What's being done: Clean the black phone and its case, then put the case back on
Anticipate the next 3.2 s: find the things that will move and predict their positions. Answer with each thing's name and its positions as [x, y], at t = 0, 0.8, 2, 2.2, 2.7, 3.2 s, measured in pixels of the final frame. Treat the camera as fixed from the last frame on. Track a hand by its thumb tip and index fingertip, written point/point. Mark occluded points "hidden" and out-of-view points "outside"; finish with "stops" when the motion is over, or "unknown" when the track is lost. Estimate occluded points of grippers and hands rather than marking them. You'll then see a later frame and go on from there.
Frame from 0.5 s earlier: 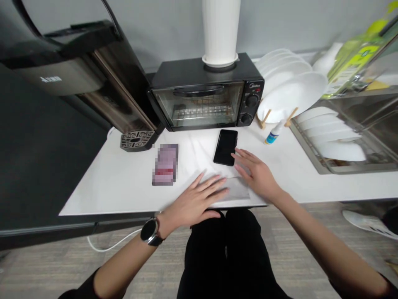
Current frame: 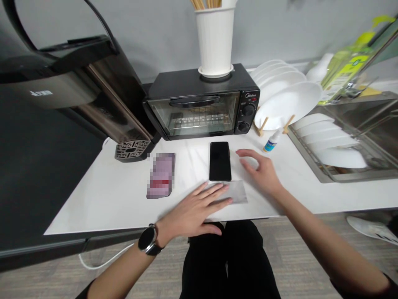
small white bottle with blue label: [272, 141] [244, 151] stops
left hand: [222, 237]/[234, 201] [221, 177]/[224, 161] [217, 222]/[221, 195] [216, 223]/[220, 196] [218, 228]/[223, 198] [216, 228]/[222, 200]
right hand: [244, 163]/[239, 154] [239, 160]/[243, 144] [243, 207]/[236, 187] [244, 208]/[238, 188] [241, 218]/[234, 196] [246, 217]/[240, 194]

